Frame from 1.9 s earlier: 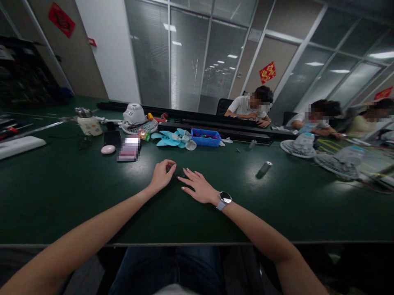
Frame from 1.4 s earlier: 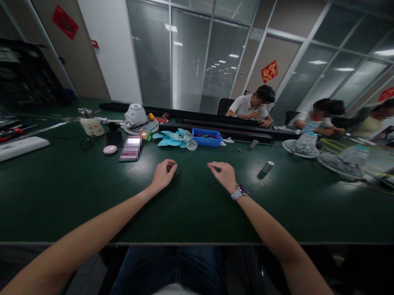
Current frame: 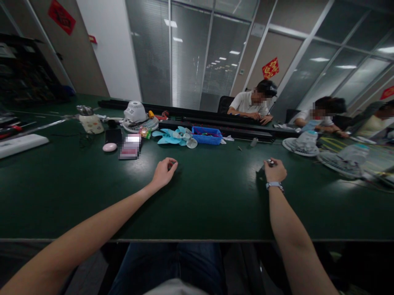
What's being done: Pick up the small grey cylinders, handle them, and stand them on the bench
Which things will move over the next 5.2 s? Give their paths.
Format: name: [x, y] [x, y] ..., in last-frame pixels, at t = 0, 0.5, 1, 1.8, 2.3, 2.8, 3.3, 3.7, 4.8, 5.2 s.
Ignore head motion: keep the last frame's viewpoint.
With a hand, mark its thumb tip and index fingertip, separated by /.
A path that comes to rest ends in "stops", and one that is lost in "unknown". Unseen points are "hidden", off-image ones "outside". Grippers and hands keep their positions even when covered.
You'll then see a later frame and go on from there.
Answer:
small grey metal cylinder: [268, 166] [198, 171] [193, 176] [199, 173] [271, 164] [269, 167] [269, 167] [269, 167] [270, 163] [231, 155]
left hand: [246, 158]/[246, 158] [252, 160]/[250, 157] [264, 170]/[266, 169] [255, 162]/[257, 160] [247, 159]/[251, 159] [246, 159]/[249, 158] [246, 159]/[250, 159] [246, 160]/[250, 159] [247, 160]/[250, 160] [249, 161]/[252, 161]
right hand: [339, 157]/[346, 154] [269, 166]/[270, 159] [259, 180]/[264, 159] [266, 172]/[270, 159] [340, 158]/[349, 155] [287, 158]/[286, 150] [261, 175]/[255, 172] [319, 146]/[319, 144] [342, 158]/[349, 155] [300, 153]/[305, 144]

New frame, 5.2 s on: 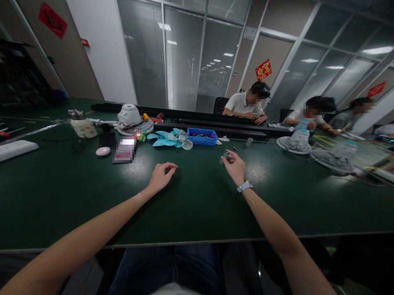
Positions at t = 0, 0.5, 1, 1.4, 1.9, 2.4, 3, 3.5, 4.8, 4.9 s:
small grey metal cylinder: [225, 157] [186, 181] [187, 178] [185, 181] [251, 157] [254, 162] [258, 170] stops
left hand: [244, 163]/[247, 163] [255, 170]/[258, 168] [258, 168]/[259, 168] [248, 167]/[248, 166] [244, 163]/[246, 161] [243, 162]/[245, 162] [229, 148]/[222, 158] [230, 151]/[221, 158] stops
right hand: [295, 153]/[299, 145] [254, 182]/[260, 155] [254, 183]/[259, 157] [254, 183]/[259, 157] [317, 150]/[329, 141] [322, 152]/[336, 143] [249, 183]/[242, 172] [267, 169]/[258, 166] [340, 152]/[339, 147] [340, 153]/[339, 147]

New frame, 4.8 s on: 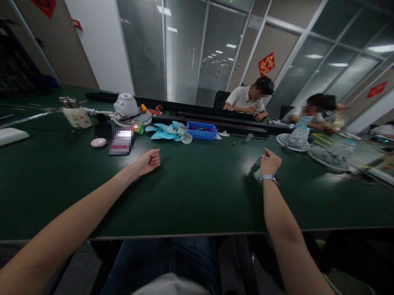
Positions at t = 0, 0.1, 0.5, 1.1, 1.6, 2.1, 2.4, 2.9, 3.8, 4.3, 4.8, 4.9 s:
small grey metal cylinder: [257, 165] [257, 165] [259, 162] [197, 162] [183, 174] [183, 173] [182, 173] [205, 155] [257, 162] stops
left hand: [229, 144]/[219, 150] [229, 144]/[219, 150] [228, 145]/[220, 151] [236, 149]/[232, 159] [258, 167]/[259, 163] [259, 164]/[259, 165] [252, 156]/[253, 156] [249, 160]/[250, 156] [237, 152]/[239, 149] stops
right hand: [339, 148]/[338, 143] [339, 149]/[338, 143] [331, 151]/[344, 146] [267, 160]/[269, 153] [252, 174]/[250, 166] [251, 175]/[252, 169] [251, 175]/[251, 165] [275, 153]/[277, 147] [276, 155]/[275, 145] [250, 169]/[244, 167] [332, 142]/[332, 141] [339, 145]/[339, 144]

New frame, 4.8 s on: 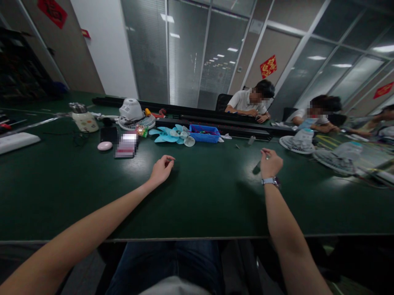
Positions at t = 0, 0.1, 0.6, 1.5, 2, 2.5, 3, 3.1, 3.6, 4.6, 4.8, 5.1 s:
small grey metal cylinder: [259, 166] [259, 166] [259, 166] [240, 153] [187, 176] [187, 176] [229, 150] [255, 152] [257, 155] [265, 169] stops
left hand: [242, 156]/[243, 154] [242, 156]/[243, 154] [242, 156]/[243, 155] [246, 157]/[245, 155] [259, 169]/[260, 166] [254, 164]/[255, 163] [247, 157]/[248, 156] [244, 156]/[246, 155] stops
right hand: [335, 145]/[335, 143] [342, 148]/[342, 147] [341, 152]/[341, 151] [307, 149]/[317, 140] [255, 179]/[260, 157] [256, 180]/[260, 158] [299, 149]/[308, 138] [321, 147]/[331, 140] [327, 150]/[344, 142] [321, 145]/[319, 141] [345, 151]/[342, 146] [346, 152]/[343, 148]

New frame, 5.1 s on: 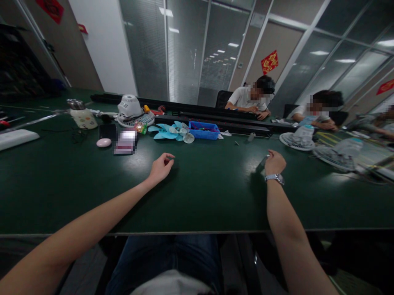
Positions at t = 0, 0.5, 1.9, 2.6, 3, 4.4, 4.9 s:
small grey metal cylinder: [262, 165] [262, 165] [182, 173] [180, 178] [232, 153] [266, 166] [266, 166]
left hand: [242, 155]/[243, 153] [243, 155]/[243, 152] [258, 166]/[259, 163] [252, 164]/[251, 163] [251, 160]/[252, 158] [236, 155]/[240, 158] [236, 155]/[240, 159]
right hand: [345, 148]/[342, 145] [345, 150]/[343, 145] [252, 177]/[252, 165] [252, 178]/[256, 167] [300, 145]/[306, 141] [254, 173]/[248, 168] [302, 144]/[301, 141]

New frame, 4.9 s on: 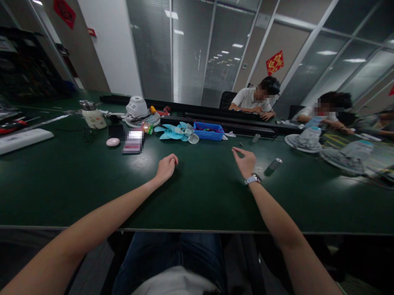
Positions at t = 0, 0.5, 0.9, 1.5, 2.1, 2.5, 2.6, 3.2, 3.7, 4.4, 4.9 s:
small grey metal cylinder: [274, 166] [274, 166] [274, 166] [274, 166] [274, 166] [274, 166] [274, 166] [255, 155] [195, 170] [206, 165] [261, 149]
left hand: [242, 155]/[246, 159] [243, 155]/[247, 159] [243, 155]/[247, 159] [244, 155]/[247, 159] [244, 155]/[247, 159] [244, 155]/[248, 159] [244, 155]/[248, 159] [244, 155]/[248, 160] [259, 160]/[262, 158] [266, 158]/[268, 159] [256, 153]/[258, 154]
right hand: [307, 145]/[306, 143] [353, 153]/[355, 150] [355, 154]/[358, 152] [353, 153]/[356, 153] [355, 155]/[355, 150] [354, 155]/[355, 150] [353, 154]/[355, 150] [320, 149]/[325, 147] [261, 172]/[262, 161] [261, 171]/[262, 163] [307, 147]/[312, 143]

